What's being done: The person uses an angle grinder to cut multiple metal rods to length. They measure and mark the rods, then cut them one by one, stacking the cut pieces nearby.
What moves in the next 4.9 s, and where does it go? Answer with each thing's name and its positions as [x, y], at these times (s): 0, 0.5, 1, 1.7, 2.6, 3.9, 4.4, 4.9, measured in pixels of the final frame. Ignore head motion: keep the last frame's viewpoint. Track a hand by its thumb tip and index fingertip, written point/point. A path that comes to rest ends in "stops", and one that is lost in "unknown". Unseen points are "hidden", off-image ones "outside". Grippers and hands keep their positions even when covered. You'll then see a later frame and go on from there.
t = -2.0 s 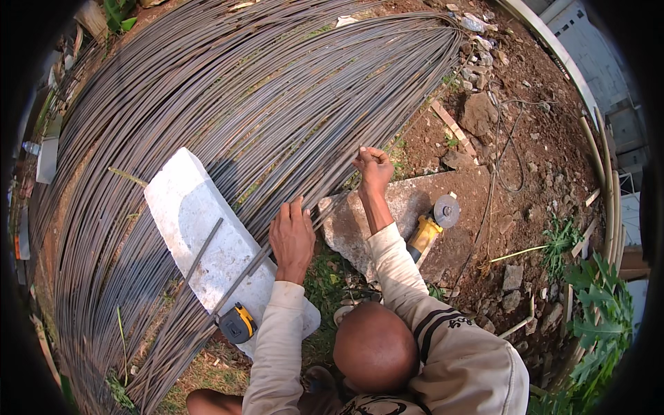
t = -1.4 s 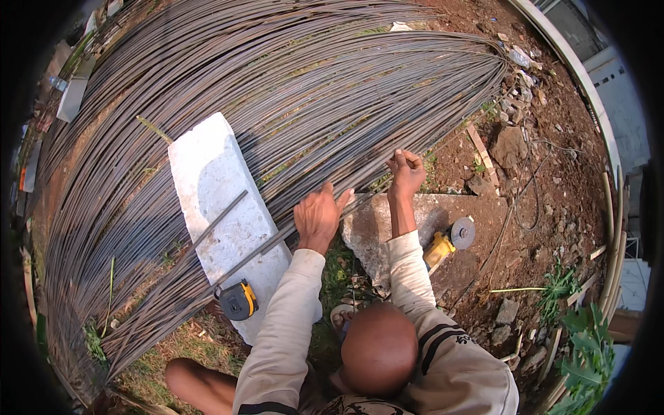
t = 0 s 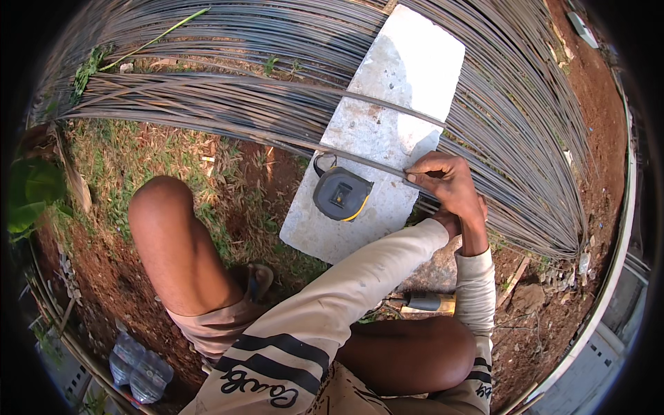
short cut steel rod: [428, 184] [431, 186] [436, 190] [471, 131] [294, 140] [255, 129] [192, 126] [184, 118]
black and yellow tape measure: [341, 194] [341, 194] [341, 194] [341, 194] [307, 199] [229, 207] [226, 212] [226, 212]
left hand: [468, 199]/[476, 197] [456, 180]/[469, 190] [482, 211]/[484, 204] [494, 156]/[496, 142] [192, 125]/[194, 114] [177, 121]/[181, 114] [191, 123]/[189, 127] [191, 122]/[193, 123]
right hand: [411, 178]/[411, 171] [409, 177]/[410, 170] [480, 196]/[485, 190] [573, 289]/[579, 277] [286, 250]/[273, 231] [205, 218]/[194, 200] [123, 116]/[120, 111] [129, 110]/[132, 108]

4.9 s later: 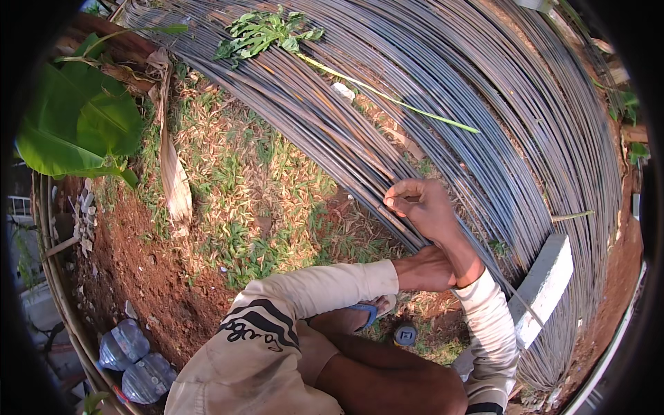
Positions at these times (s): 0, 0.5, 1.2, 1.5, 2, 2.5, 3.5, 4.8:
short cut steel rod: [436, 259] [439, 267] [441, 273] [466, 278] [470, 253] [470, 254] [459, 243] [467, 249]
left hand: [453, 279]/[449, 276] [452, 282]/[452, 276] [454, 282]/[447, 280] [462, 266]/[468, 256] [476, 255]/[475, 244] [481, 260]/[478, 252] [497, 266]/[492, 253] [487, 265]/[490, 258]
right hand: [387, 204]/[386, 201] [385, 206]/[384, 202] [414, 208]/[412, 202] [513, 260]/[518, 254] [506, 270]/[509, 265] [506, 272]/[509, 267] [423, 191]/[422, 189] [464, 186]/[463, 186]

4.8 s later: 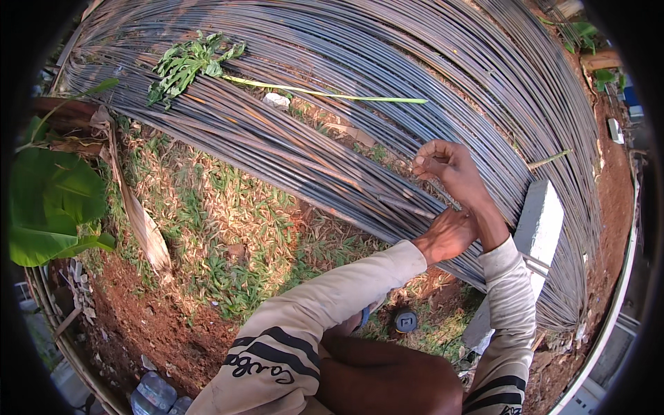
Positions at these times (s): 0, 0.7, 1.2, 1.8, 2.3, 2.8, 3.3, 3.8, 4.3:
short cut steel rod: [446, 221] [353, 297] [334, 248] [342, 241] stops
white concrete block: [532, 254] [532, 254] [532, 254] [532, 254] [520, 282] [530, 282] [540, 275] [543, 264] [546, 265]
long steel rod: [498, 294] [498, 294] [498, 294] [498, 294] [505, 285] [520, 305] [515, 314] [512, 311] [496, 311]
long steel rod: [497, 248] [497, 248] [497, 248] [497, 248] [500, 245] [524, 263] [512, 266] hidden hidden
left hand: [468, 235]/[470, 227] [317, 294]/[318, 281] [255, 230]/[254, 215] [446, 283]/[472, 257] [450, 260]/[464, 267] [459, 274]/[474, 283] [438, 280]/[448, 281] [427, 270]/[447, 266] [423, 278]/[432, 278]
right hand: [420, 165]/[419, 164] [401, 323]/[390, 307] [343, 276]/[341, 261] [426, 331]/[420, 323] [483, 344]/[477, 330] [520, 355]/[513, 347] [547, 358]/[539, 350] [543, 347]/[539, 325] [536, 341]/[533, 325]

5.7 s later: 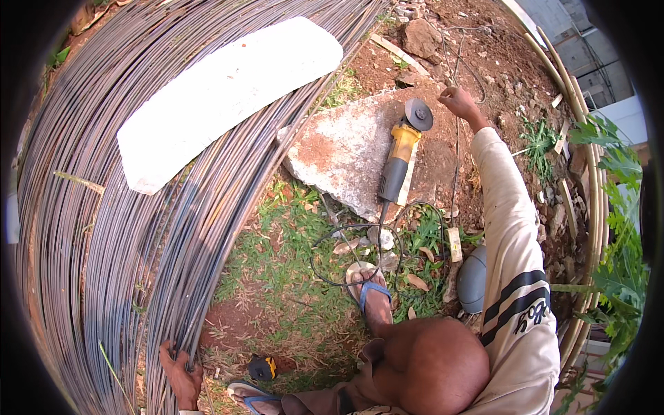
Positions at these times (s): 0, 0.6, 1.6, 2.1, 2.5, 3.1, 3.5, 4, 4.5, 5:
flat pale wooden slat: [399, 54] [397, 54] [320, 186] [247, 333] [194, 284] [200, 303] stops
long steel rod: [244, 213] [257, 191] [230, 257] [198, 325] [202, 312] [200, 309] [217, 309] [222, 296] [233, 302] [236, 289]
long steel rod: hidden hidden hidden [181, 362] [172, 330] [164, 326] [182, 338] [178, 338] [183, 334] [187, 316]
left hand: [195, 368]/[185, 361] [193, 372]/[168, 361] [204, 365]/[195, 365] [204, 351]/[196, 347] [205, 344]/[194, 338] [197, 350]/[177, 334] [211, 358]/[200, 358] [211, 358]/[199, 360] [220, 361]/[209, 363] [206, 357]/[200, 360]
right hand: [438, 97]/[442, 95] [419, 71]/[421, 68] [465, 79]/[462, 63] [320, 332]/[313, 302] [240, 310]/[250, 280] [368, 171]/[386, 160] [374, 164]/[387, 154] [270, 201]/[260, 190] [288, 216]/[278, 200] [324, 267]/[322, 245]

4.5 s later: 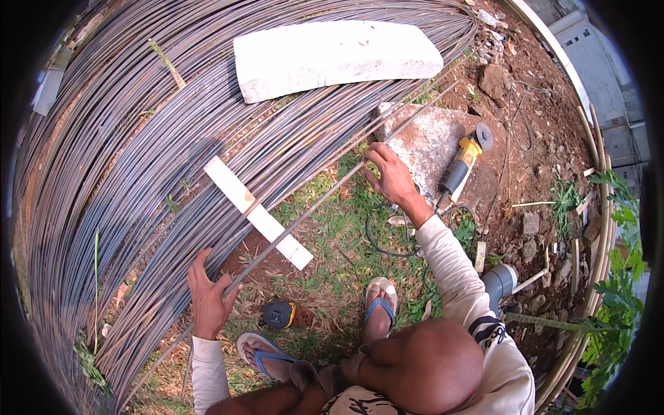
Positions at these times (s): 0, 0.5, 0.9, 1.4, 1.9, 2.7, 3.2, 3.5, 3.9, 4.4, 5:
white PVC pipe with elbow: [531, 280] [531, 280] [531, 280] [531, 280] [531, 280] [531, 280] [560, 249] [410, 234] [305, 199] [285, 207] [291, 212]
long steel rod: [296, 224] [301, 212] [298, 195] [284, 170] [275, 183] [273, 190] [283, 207] [283, 198] [277, 198] [281, 211] [282, 205]
long steel rod: [228, 237] [235, 223] hidden hidden hidden hidden [217, 231] [211, 224] [213, 221] [228, 213] [203, 199]
left hand: [239, 290]/[227, 288] [222, 283]/[216, 282] [220, 275]/[207, 265] [200, 268]/[182, 244] [207, 276]/[185, 249] [204, 272]/[177, 252] [215, 279]/[205, 280] [214, 277]/[202, 276] [213, 276]/[202, 274] [229, 273]/[215, 273] [230, 273]/[213, 258]
right hand: [367, 171]/[365, 154] [383, 225]/[390, 204] [456, 279]/[464, 272] [404, 370]/[404, 366] [446, 348]/[451, 348] [510, 299]/[510, 287] [534, 278]/[536, 273] [428, 300]/[422, 292] [339, 251]/[326, 239] [328, 237]/[326, 212] [448, 167]/[465, 173]

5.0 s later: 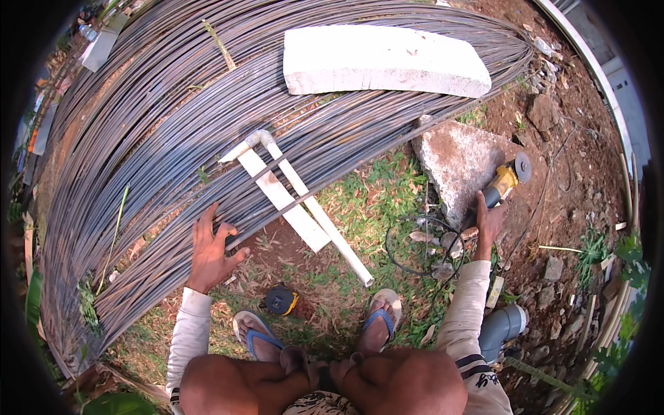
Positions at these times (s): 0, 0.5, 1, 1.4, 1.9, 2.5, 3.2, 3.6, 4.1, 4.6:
yellow and grey angle grinder: [501, 185] [503, 209] [492, 235] [462, 235] [466, 243] [462, 258] [459, 258] [461, 255] [456, 254] [466, 247]
left hand: [244, 250]/[230, 233] [232, 219]/[217, 197] [228, 203]/[213, 184] [386, 300]/[386, 278] [408, 286]/[424, 285] [403, 305]/[418, 297] [401, 304]/[418, 296] [408, 305]/[421, 287] [411, 307]/[417, 275] [369, 266]/[371, 250]
right hand: [482, 193]/[498, 202] [494, 232]/[494, 221] [488, 269]/[489, 237] [455, 240]/[454, 222] [477, 243]/[464, 217] [462, 264]/[462, 234] [457, 267]/[457, 227] [479, 259]/[466, 220] [475, 254]/[460, 223] [460, 251]/[458, 230]

